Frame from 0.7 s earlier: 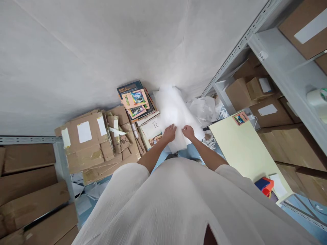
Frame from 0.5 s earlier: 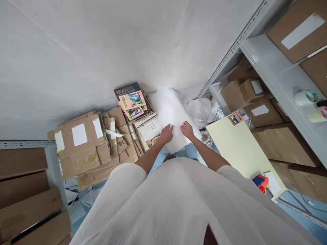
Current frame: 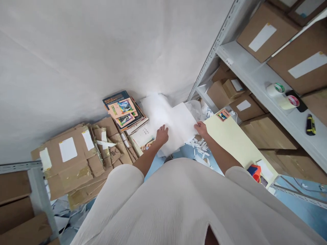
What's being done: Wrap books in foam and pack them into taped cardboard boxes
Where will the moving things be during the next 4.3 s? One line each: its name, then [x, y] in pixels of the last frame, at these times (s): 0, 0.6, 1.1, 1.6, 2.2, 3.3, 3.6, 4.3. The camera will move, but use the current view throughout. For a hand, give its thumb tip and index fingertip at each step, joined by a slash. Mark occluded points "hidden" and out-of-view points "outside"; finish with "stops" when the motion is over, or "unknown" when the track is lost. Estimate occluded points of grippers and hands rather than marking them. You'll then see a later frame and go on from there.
white foam sheet: [184, 122] [213, 134] [221, 144] [225, 145] [225, 140] [226, 140] [226, 140] [229, 145]
small orange picture book: [223, 115] [223, 115] [223, 115] [223, 115] [223, 115] [222, 113] [224, 114] [228, 138]
left hand: [166, 135]/[168, 128] [202, 135]/[206, 129] [215, 148]/[218, 146] [214, 147]/[218, 141] [217, 133]/[218, 130] [216, 115]/[214, 112] [218, 116]/[218, 114] [219, 138]/[220, 137]
right hand: [195, 125]/[196, 125] [227, 142]/[227, 141] [234, 154]/[232, 151] [238, 154]/[237, 149] [226, 153]/[224, 148] [221, 150]/[222, 146] [221, 150]/[222, 145] [228, 154]/[230, 154]

